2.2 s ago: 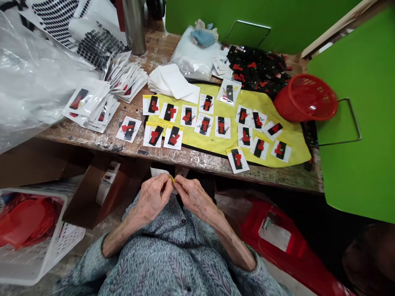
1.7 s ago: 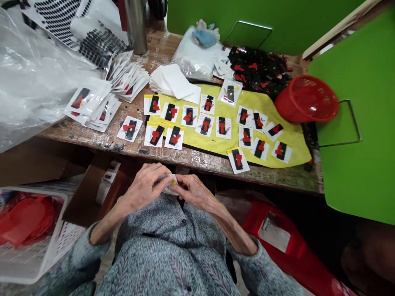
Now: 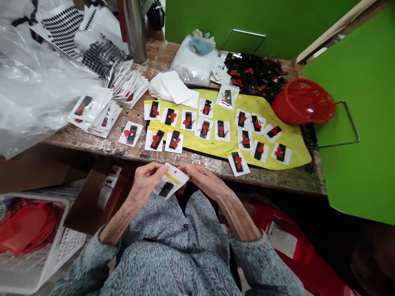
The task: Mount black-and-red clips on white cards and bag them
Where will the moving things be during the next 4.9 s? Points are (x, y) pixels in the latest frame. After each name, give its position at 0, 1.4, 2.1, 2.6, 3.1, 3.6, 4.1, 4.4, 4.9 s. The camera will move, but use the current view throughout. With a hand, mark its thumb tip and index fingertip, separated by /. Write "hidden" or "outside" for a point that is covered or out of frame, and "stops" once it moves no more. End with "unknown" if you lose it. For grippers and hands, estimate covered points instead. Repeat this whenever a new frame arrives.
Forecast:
white pouch with carded clip: (170, 181) (230, 91) (226, 94) stops
white plastic pouch: hidden hidden (177, 86) (181, 84) (182, 84) (171, 147) (176, 163) (175, 169) (169, 172)
left hand: (170, 168)/(170, 173) (188, 146)/(185, 143) (191, 151)/(191, 154) (179, 130)/(179, 132) (179, 121)/(177, 125) (176, 136)/(176, 133) (165, 163)/(178, 160) (163, 180)/(174, 167) (178, 180)/(174, 184)
right hand: (176, 173)/(174, 179) (245, 66)/(247, 76) (187, 90)/(190, 92) (197, 78)/(194, 81) (192, 72)/(191, 73) (187, 137)/(189, 127) (193, 159)/(183, 163) (181, 173)/(175, 173) (170, 185)/(181, 192)

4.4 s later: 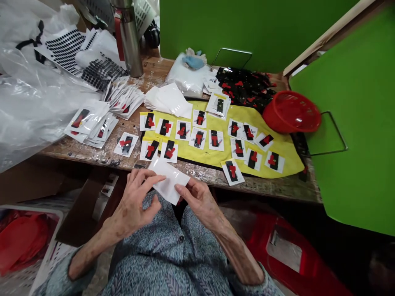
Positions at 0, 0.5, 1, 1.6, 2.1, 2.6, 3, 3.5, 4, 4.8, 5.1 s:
white plastic pouch: (169, 179) (163, 182) (166, 189) (158, 176) (156, 186) (169, 193) (166, 196) (167, 202) (157, 191) (151, 188) (149, 185)
white card with black-and-red clip: (169, 150) (169, 150) (169, 150) (169, 150) (169, 150) (169, 150) (169, 150) (169, 150) (169, 150) (166, 150) (170, 177)
left hand: (156, 191)/(167, 178) (171, 191)/(167, 195) (169, 194)/(168, 199) (166, 189)/(163, 200) (163, 198)/(158, 210) (162, 188)/(163, 186) (165, 198)/(158, 176) (172, 210)/(170, 191) (160, 197)/(157, 188) (157, 195)/(150, 176) (155, 192)/(150, 176)
right hand: (174, 184)/(169, 183) (163, 196)/(175, 203) (161, 200)/(175, 204) (172, 191)/(165, 189) (173, 194)/(165, 190) (176, 195)/(171, 193) (169, 195)/(168, 198) (162, 200)/(165, 206) (172, 154)/(177, 153) (167, 151)/(169, 149) (168, 177)/(169, 177)

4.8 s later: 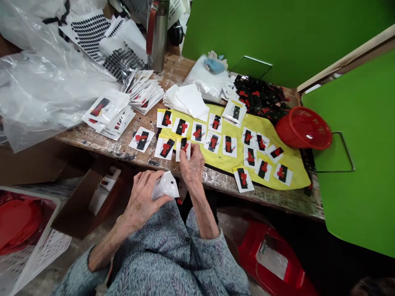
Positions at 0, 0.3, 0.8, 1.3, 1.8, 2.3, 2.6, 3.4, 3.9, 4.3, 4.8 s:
white plastic pouch: (165, 187) (163, 183) (168, 191) (170, 190) (170, 195) (169, 207) (169, 200) (177, 180) (239, 101) (236, 106) (236, 106)
white card with black-and-red clip: (183, 150) (190, 178) (182, 191) (178, 188) (168, 195) (164, 209) (164, 204) (175, 187) (235, 103) (233, 106) (233, 106)
white plastic pouch: hidden hidden hidden hidden hidden hidden hidden (193, 97) (193, 97) (198, 87) (185, 155)
left hand: (170, 194)/(166, 174) (168, 191)/(165, 175) (173, 199)/(174, 178) (175, 198)/(174, 176) (182, 203)/(179, 187) (180, 192)/(174, 195) (178, 184)/(172, 189) (180, 158)/(175, 162) (193, 98)/(186, 95) (197, 93)/(193, 91) (201, 143)/(197, 145)
right hand: (184, 151)/(187, 149) (189, 177)/(189, 178) (185, 191)/(183, 188) (186, 187)/(188, 188) (173, 194)/(180, 194) (174, 206)/(177, 206) (179, 189)/(178, 194) (196, 164)/(192, 167) (253, 90)/(259, 91) (211, 87)/(212, 92) (211, 140)/(206, 138)

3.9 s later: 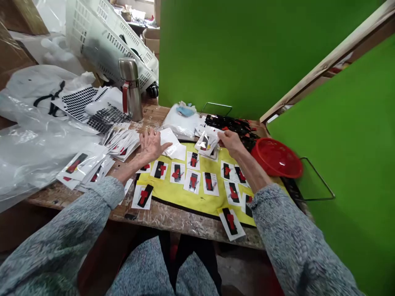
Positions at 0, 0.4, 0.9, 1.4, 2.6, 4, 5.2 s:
white plastic pouch: (169, 140) (170, 134) (156, 208) (154, 217) (139, 227) (161, 247) (124, 238)
left hand: (166, 143)/(161, 140) (168, 139)/(165, 138) (164, 198)/(165, 196) (162, 230)/(155, 237) (153, 243)/(141, 261) (156, 234)/(156, 245) (127, 247)/(121, 231)
right hand: (215, 133)/(220, 134) (178, 136)/(180, 139) (174, 193)/(173, 189) (161, 233)/(167, 244) (163, 245)/(152, 240) (163, 251)/(160, 250) (144, 199)/(143, 186)

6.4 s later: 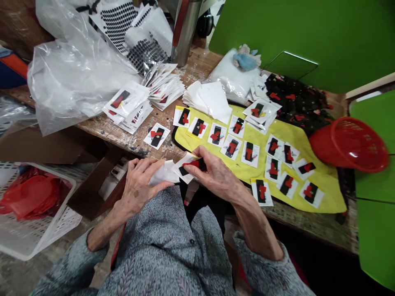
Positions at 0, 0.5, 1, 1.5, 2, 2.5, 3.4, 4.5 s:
white plastic pouch: (165, 173) (168, 175) (175, 180) (179, 182) (179, 197) (180, 196) (195, 184) (268, 113)
white card with black-and-red clip: (188, 166) (176, 170) (177, 178) (178, 180) (173, 200) (176, 201) (194, 191) (266, 114)
left hand: (170, 180)/(167, 161) (179, 181)/(174, 159) (183, 187)/(179, 166) (185, 191)/(185, 168) (188, 185)/(184, 186) (192, 179)/(180, 183) (200, 160)/(190, 168) (212, 151)/(204, 146)
right hand: (188, 165)/(193, 163) (185, 173)/(179, 171) (184, 175)/(193, 188) (185, 181)/(188, 177) (182, 198)/(182, 198) (192, 186)/(190, 191) (215, 169)/(208, 172) (293, 96)/(282, 106)

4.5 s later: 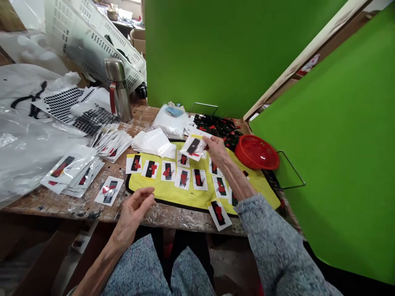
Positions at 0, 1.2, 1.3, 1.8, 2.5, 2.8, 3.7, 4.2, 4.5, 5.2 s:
white plastic pouch: (157, 141) (150, 190) (149, 211) (140, 248) (134, 231) (127, 229) (144, 233) (147, 247) (143, 240) (141, 254)
left hand: (154, 193)/(152, 187) (146, 189)/(150, 181) (150, 206)/(155, 198) (138, 243)/(143, 244) (141, 244)/(140, 256) (138, 244)/(135, 258) (128, 229)/(147, 231) (144, 238)/(146, 231) (146, 241)/(139, 218) (148, 261)/(143, 235)
right hand: (202, 134)/(200, 140) (163, 188)/(168, 187) (163, 205)/(167, 193) (159, 238)/(163, 249) (138, 252)/(149, 261) (143, 243)/(139, 245) (158, 227)/(154, 222) (156, 249)/(150, 238) (151, 238)/(149, 236) (140, 250)/(143, 253)

